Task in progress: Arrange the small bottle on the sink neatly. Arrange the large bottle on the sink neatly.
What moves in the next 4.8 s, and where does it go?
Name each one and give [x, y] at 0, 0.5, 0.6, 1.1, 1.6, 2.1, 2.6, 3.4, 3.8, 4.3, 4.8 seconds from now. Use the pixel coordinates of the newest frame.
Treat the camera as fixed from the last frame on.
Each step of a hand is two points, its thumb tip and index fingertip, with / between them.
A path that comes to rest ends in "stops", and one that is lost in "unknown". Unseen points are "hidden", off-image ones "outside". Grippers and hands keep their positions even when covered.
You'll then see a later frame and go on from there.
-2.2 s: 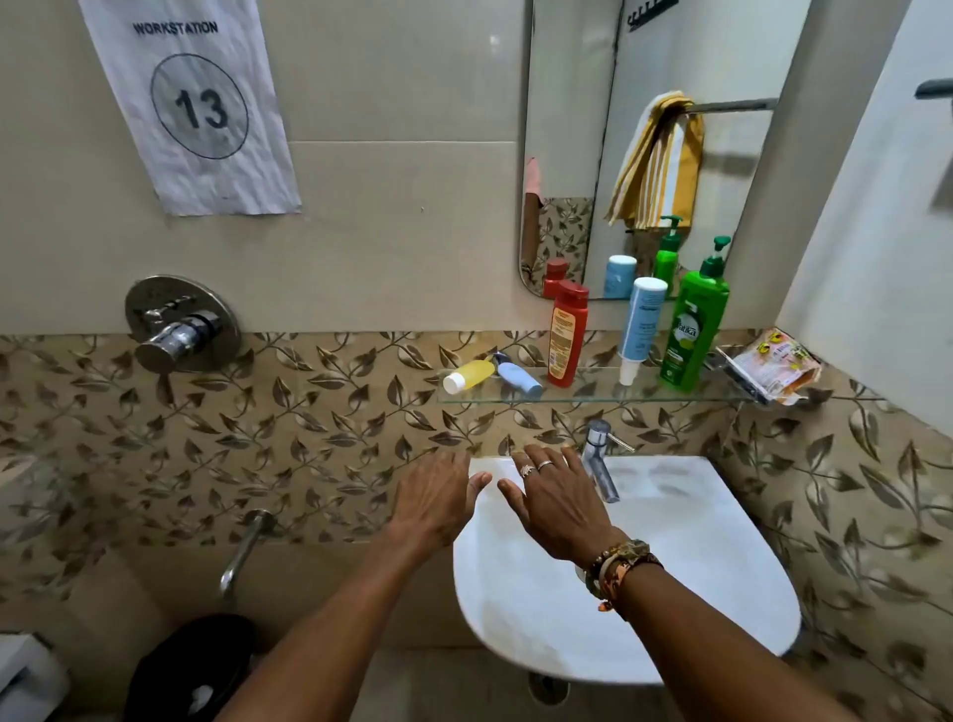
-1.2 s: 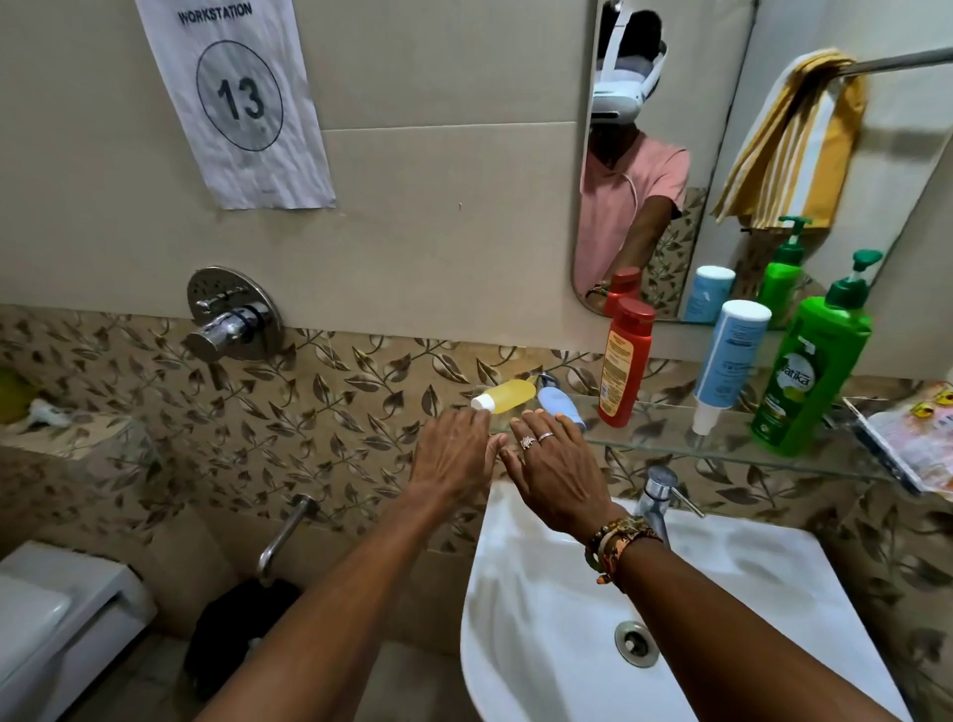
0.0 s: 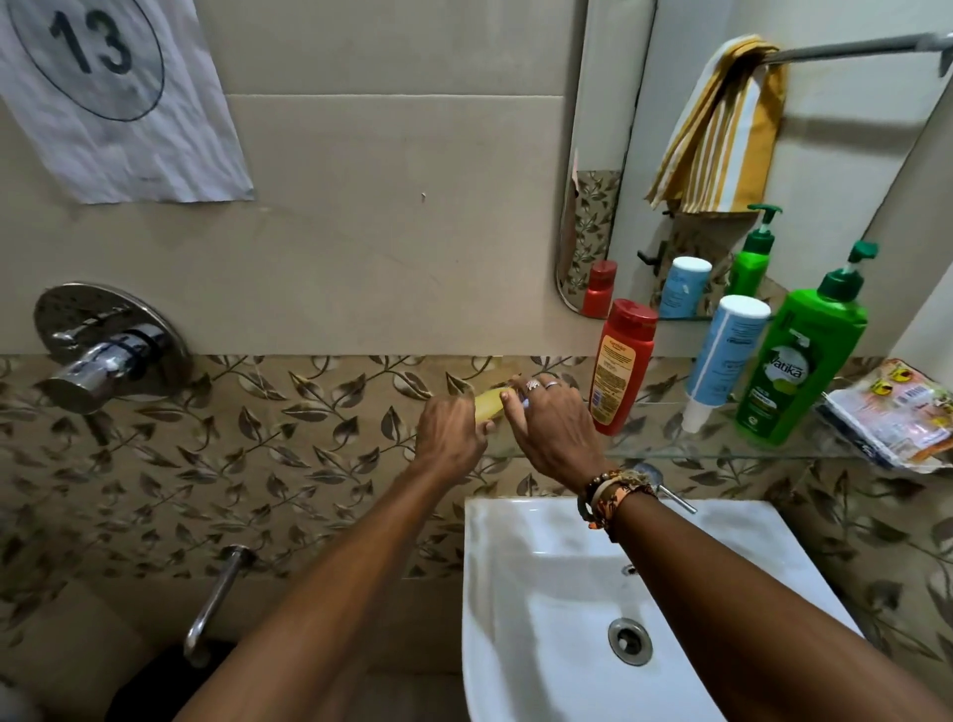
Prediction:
small yellow tube bottle: [488, 405] [486, 382] [486, 381] [483, 388] stops
small blue tube bottle: [524, 400] hidden hidden hidden [531, 396] [536, 369] [532, 382] [532, 385] [534, 389] stops
left hand: [490, 416]/[475, 404] [499, 417]/[481, 373] [496, 413]/[481, 377] [511, 417]/[468, 381] [493, 432]/[450, 366] [524, 417]/[520, 397] [524, 421]/[528, 411] [525, 419]/[530, 401] [597, 379]/[588, 343] [664, 400]/[599, 331] [653, 403]/[606, 369]
right hand: [508, 388]/[517, 388] [479, 377]/[490, 346] [479, 379]/[486, 344] [519, 373]/[520, 359] [540, 417]/[540, 412] [526, 375]/[531, 357] [527, 386]/[530, 370] [551, 370]/[576, 343] [661, 361]/[672, 338] [700, 349]/[682, 402] [703, 344]/[633, 367]

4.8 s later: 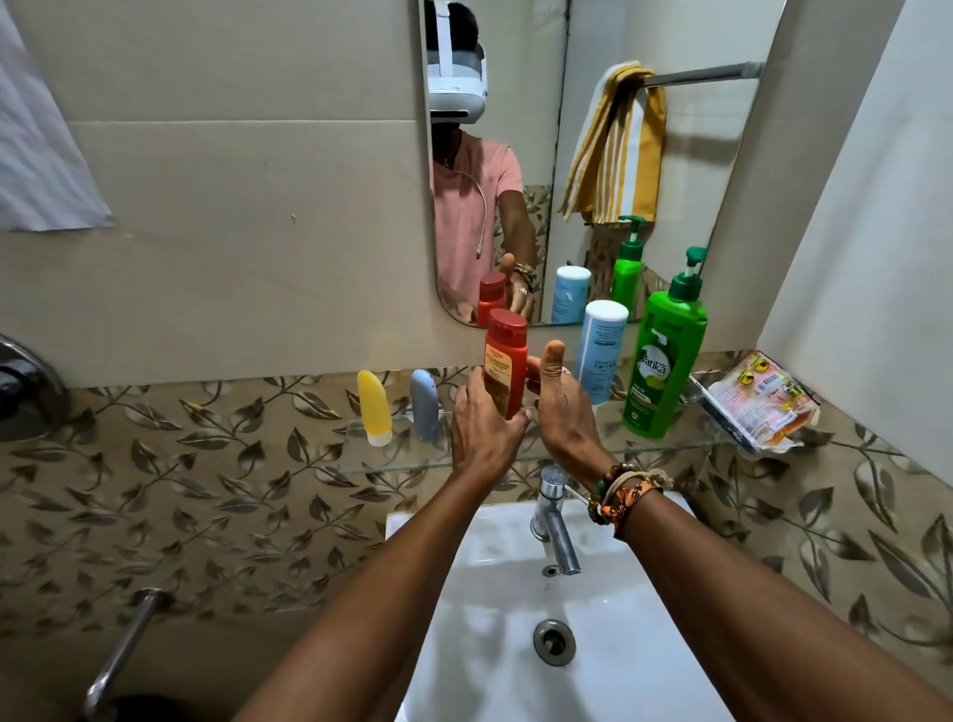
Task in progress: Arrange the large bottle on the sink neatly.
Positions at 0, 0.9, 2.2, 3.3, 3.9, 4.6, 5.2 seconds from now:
red bottle: [505, 366] [484, 369] stops
light blue pump bottle: [600, 356] [600, 356] [595, 351] [623, 379] [609, 395] [582, 355] [570, 362]
left hand: [535, 406]/[493, 377] [488, 418]/[469, 378] [578, 391]/[560, 343] [561, 357]/[579, 380] [617, 354]/[576, 355] [604, 350]/[567, 309] [594, 359]/[559, 316]
right hand: [552, 347]/[507, 373] [488, 385]/[491, 360] [597, 341]/[612, 305] [619, 383]/[665, 353] [598, 436]/[636, 399] [554, 398]/[588, 367] [542, 409]/[566, 380]

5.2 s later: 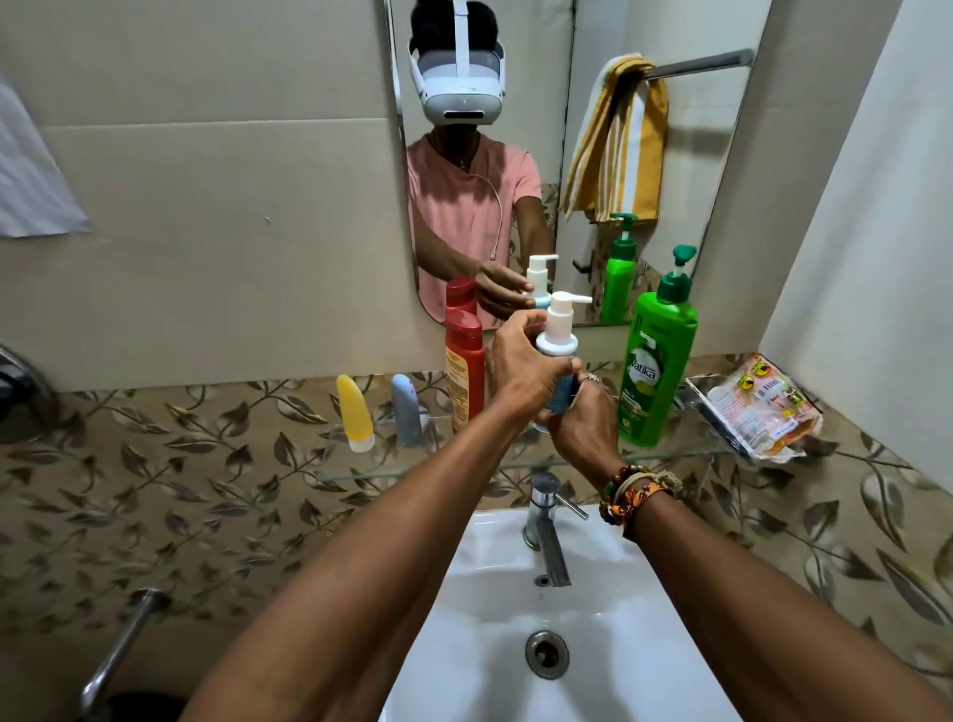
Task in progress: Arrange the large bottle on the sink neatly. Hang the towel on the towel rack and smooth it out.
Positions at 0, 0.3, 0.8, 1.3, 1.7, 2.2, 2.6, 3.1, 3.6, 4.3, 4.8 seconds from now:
left hand: [579, 364]/[543, 319] [582, 374]/[550, 329] [581, 375]/[543, 328] [580, 378]/[542, 324] [619, 396]/[612, 367] [642, 429]/[621, 390] [640, 426]/[635, 395] [643, 436]/[628, 399] [637, 430]/[620, 386] [613, 431]/[640, 378] [633, 411]/[633, 337]
right hand: [526, 415]/[553, 385] [533, 421]/[557, 391] [535, 423]/[558, 391] [557, 433]/[601, 398] [662, 407]/[698, 398] [633, 407]/[647, 386] [628, 404]/[638, 385] [627, 406]/[653, 371] [641, 390]/[685, 357] [676, 411]/[707, 363] [670, 409]/[724, 346]

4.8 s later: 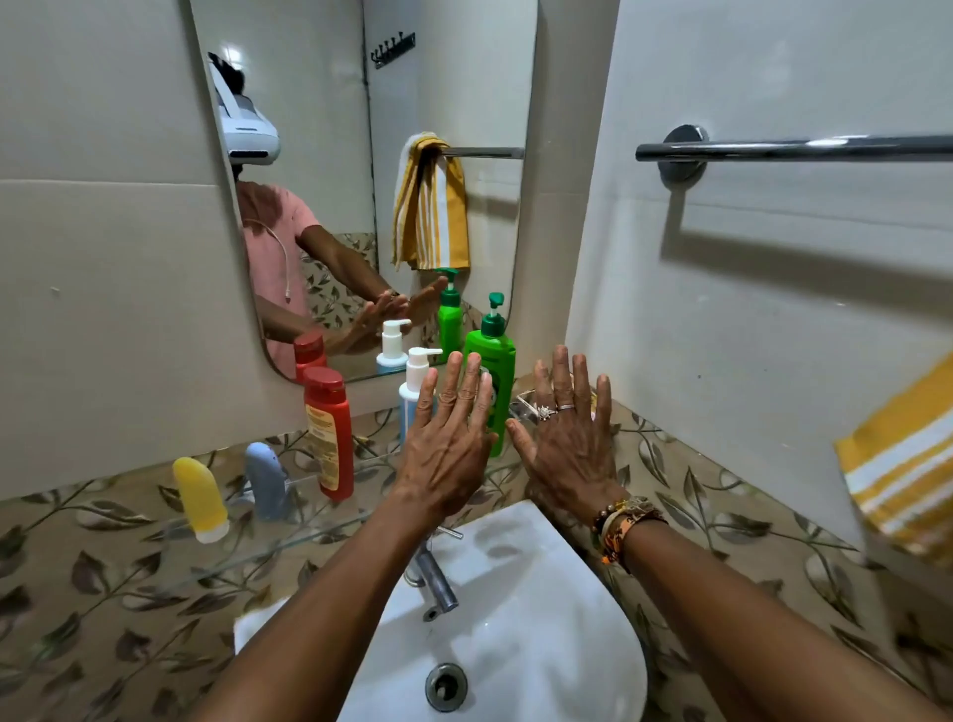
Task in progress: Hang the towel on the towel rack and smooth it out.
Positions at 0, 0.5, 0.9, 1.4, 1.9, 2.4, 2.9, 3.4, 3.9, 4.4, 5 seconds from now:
yellow and white striped towel: [905, 469] [905, 469] [905, 469] [905, 469] [905, 469] [905, 469] outside outside outside outside outside
left hand: [487, 430]/[478, 370] [525, 423]/[507, 351] [567, 429]/[532, 350] [680, 432]/[628, 334] [718, 452]/[689, 329] outside outside outside outside outside outside
right hand: [515, 422]/[542, 367] [544, 410]/[581, 343] [589, 423]/[639, 342] [693, 442]/[755, 349] [787, 477]/[905, 370] outside unknown

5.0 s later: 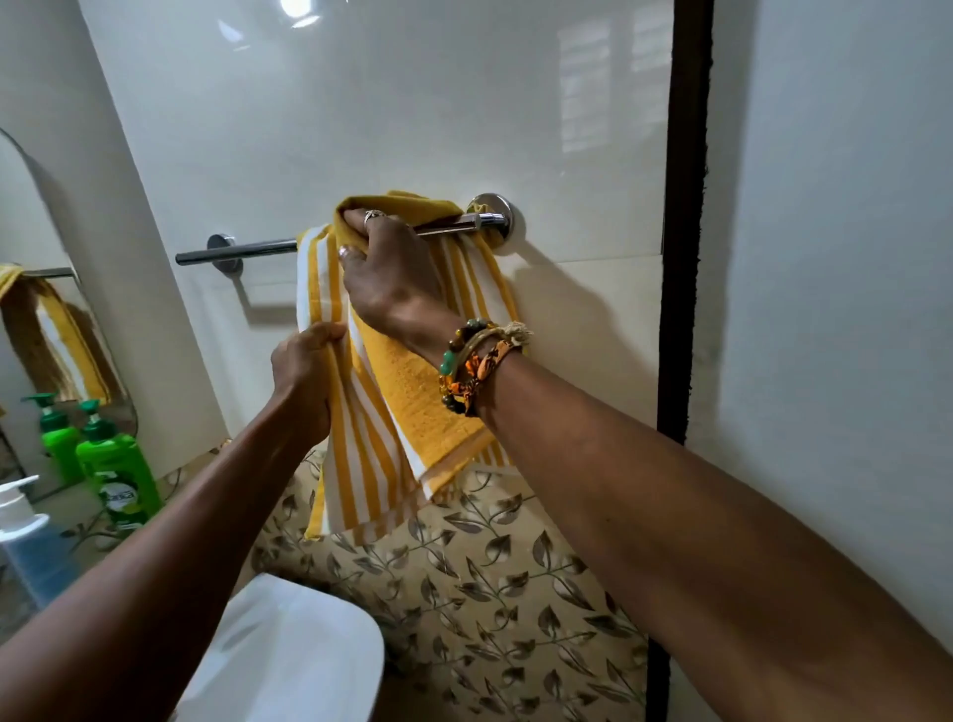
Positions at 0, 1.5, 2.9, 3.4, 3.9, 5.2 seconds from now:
yellow and white striped towel: [402, 372] [374, 362] [386, 364] [405, 354] [369, 354] [305, 339]
left hand: [342, 329]/[347, 337] [303, 303]/[293, 305] [285, 241]/[282, 270] [287, 231]/[303, 248] [258, 228]/[268, 238] unknown
right hand: [348, 243]/[353, 210] [412, 210]/[422, 223] [458, 197]/[469, 219] [462, 183]/[484, 207] [445, 195]/[464, 200] [386, 188]/[399, 191]

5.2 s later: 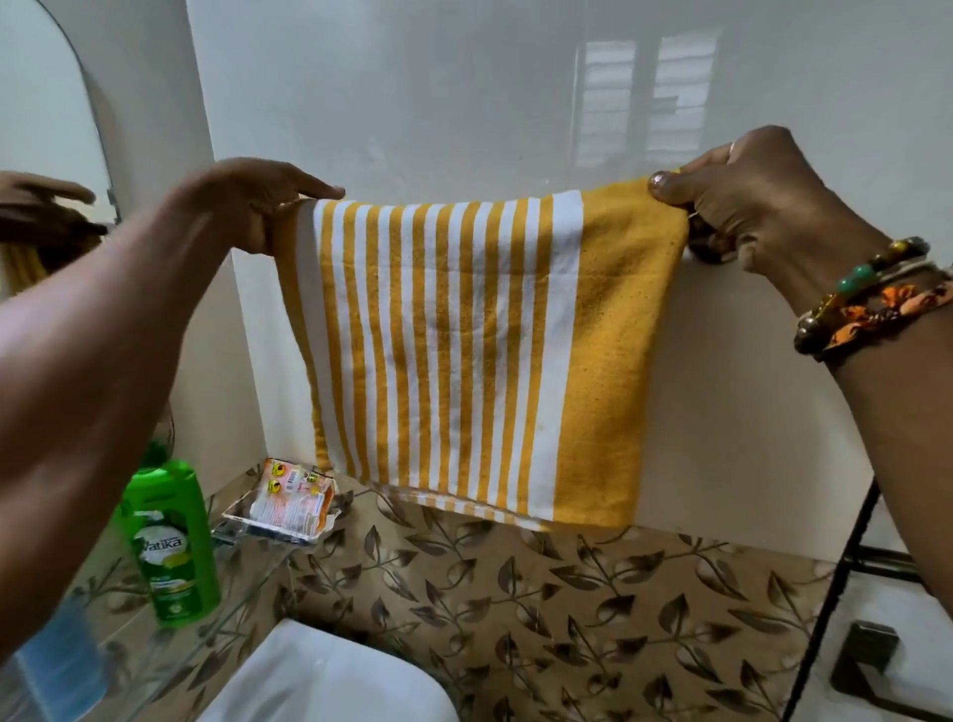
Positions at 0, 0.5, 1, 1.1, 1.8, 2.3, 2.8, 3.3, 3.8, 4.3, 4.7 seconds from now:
yellow and white striped towel: [476, 357] [479, 362] [490, 383] [488, 383] [506, 380] [508, 378] [507, 370] [511, 379] [531, 377] stops
right hand: [653, 177]/[668, 183] [660, 187]/[680, 149] [663, 193]/[692, 191] [663, 188]/[701, 196] [696, 192]/[708, 165] [559, 261]/[595, 189] [605, 241]/[646, 208] [679, 260]/[695, 233] [679, 337]/[671, 317] [610, 439]/[615, 445] [615, 493]/[629, 503]

